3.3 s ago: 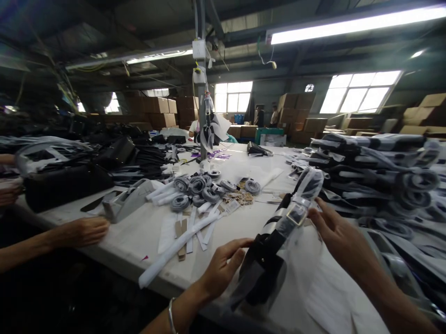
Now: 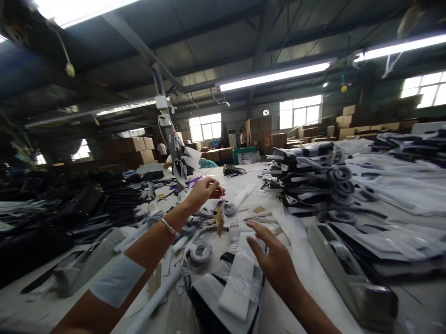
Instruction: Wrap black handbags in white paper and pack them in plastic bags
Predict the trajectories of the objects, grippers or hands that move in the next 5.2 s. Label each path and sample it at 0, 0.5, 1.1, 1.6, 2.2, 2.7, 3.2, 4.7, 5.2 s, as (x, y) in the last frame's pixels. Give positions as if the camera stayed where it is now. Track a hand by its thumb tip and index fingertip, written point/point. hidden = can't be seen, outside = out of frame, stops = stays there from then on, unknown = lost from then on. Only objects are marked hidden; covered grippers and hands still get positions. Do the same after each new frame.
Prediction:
brown hang tag with string: (220, 223) (233, 277) (248, 287) (236, 286) (242, 284) (243, 286) (237, 312) (255, 309) (249, 292)
left hand: (222, 181)/(221, 186) (224, 194)/(223, 202) (238, 270)/(234, 265) (235, 265)/(241, 258) (244, 270)/(242, 259) (239, 269)/(244, 268) (237, 277)/(240, 270) (245, 251)/(243, 252) (238, 248)/(235, 250)
right hand: (249, 237)/(246, 223) (231, 264)/(227, 245) (246, 276)/(251, 241) (255, 275)/(253, 253) (261, 277)/(255, 254) (265, 278)/(254, 253) (274, 272)/(266, 249) (289, 277)/(275, 265) (287, 281)/(273, 269)

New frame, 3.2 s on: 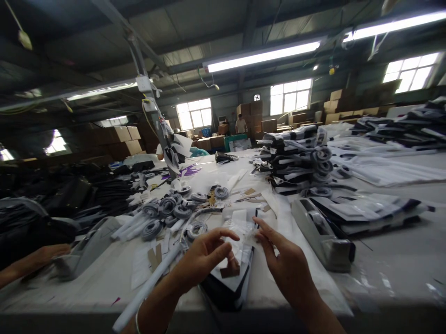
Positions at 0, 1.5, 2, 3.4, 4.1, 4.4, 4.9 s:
brown hang tag with string: (231, 266) (245, 262) (240, 251) (203, 228) hidden hidden hidden
left hand: (230, 240)/(233, 236) (237, 218)/(235, 221) (230, 217)/(228, 219) (183, 217)/(187, 219) (186, 250)/(190, 247) (189, 245)/(192, 239) (187, 252)/(191, 248)
right hand: (261, 235)/(255, 218) (273, 237)/(262, 229) (272, 240)/(261, 233) (202, 225)/(205, 229) (196, 240)/(197, 246) (195, 243)/(197, 249) (193, 249)/(193, 255)

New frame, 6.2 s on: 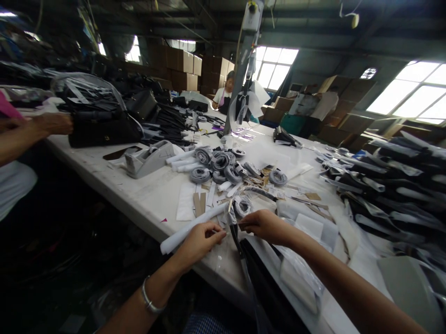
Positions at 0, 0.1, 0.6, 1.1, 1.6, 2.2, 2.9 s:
brown hang tag with string: (243, 225) (245, 227) (249, 228) (247, 230) (240, 227) (235, 235) (228, 236)
left hand: (227, 232)/(224, 238) (226, 233)/(225, 237) (226, 232)/(224, 240) (220, 230)/(226, 234) (234, 228)/(237, 225) (234, 233)/(235, 227) (225, 233)/(219, 226)
right hand: (246, 231)/(236, 230) (246, 230)/(240, 232) (254, 226)/(250, 230) (252, 226)/(251, 228) (236, 232)/(234, 218) (236, 236)/(221, 205) (234, 223)/(229, 214)

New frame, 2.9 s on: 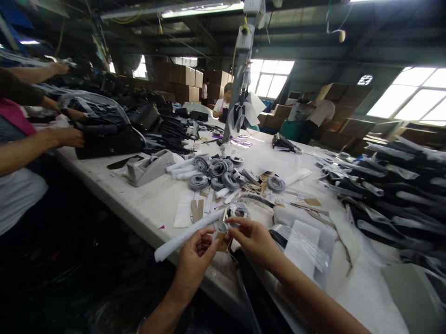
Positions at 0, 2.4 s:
black handbag wrapped in white paper: (287, 269) outside
brown hang tag with string: (223, 242) (422, 267)
left hand: (219, 239)/(215, 232) outside/(371, 207)

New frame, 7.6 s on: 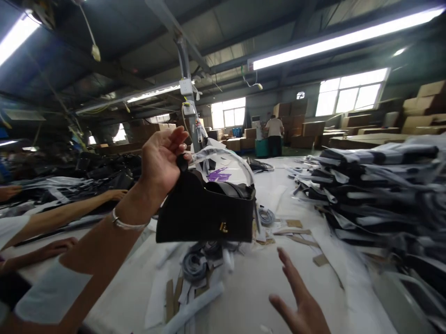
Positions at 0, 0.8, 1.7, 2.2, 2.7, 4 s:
black handbag with gold clasp: (207, 210) outside outside (265, 323) (266, 330) (264, 324)
left hand: (170, 134)/(182, 131) (236, 278)/(234, 266) outside outside/(239, 313) outside outside
right hand: (279, 288)/(292, 250) outside/(354, 316) outside outside outside outside/(278, 332)

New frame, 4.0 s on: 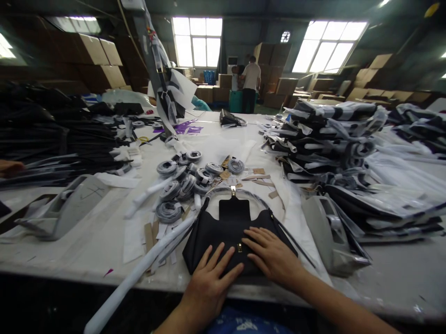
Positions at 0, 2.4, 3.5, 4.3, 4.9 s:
white wrapping paper sheet: hidden (254, 155) (241, 240) stops
left hand: (224, 279)/(244, 265) (234, 270)/(247, 264) (228, 282)/(242, 266) (235, 254)/(239, 238) (235, 253)/(239, 242)
right hand: (251, 251)/(242, 240) (236, 181)/(234, 180) (250, 274)/(233, 257) (253, 252)/(243, 244) (253, 255)/(238, 247)

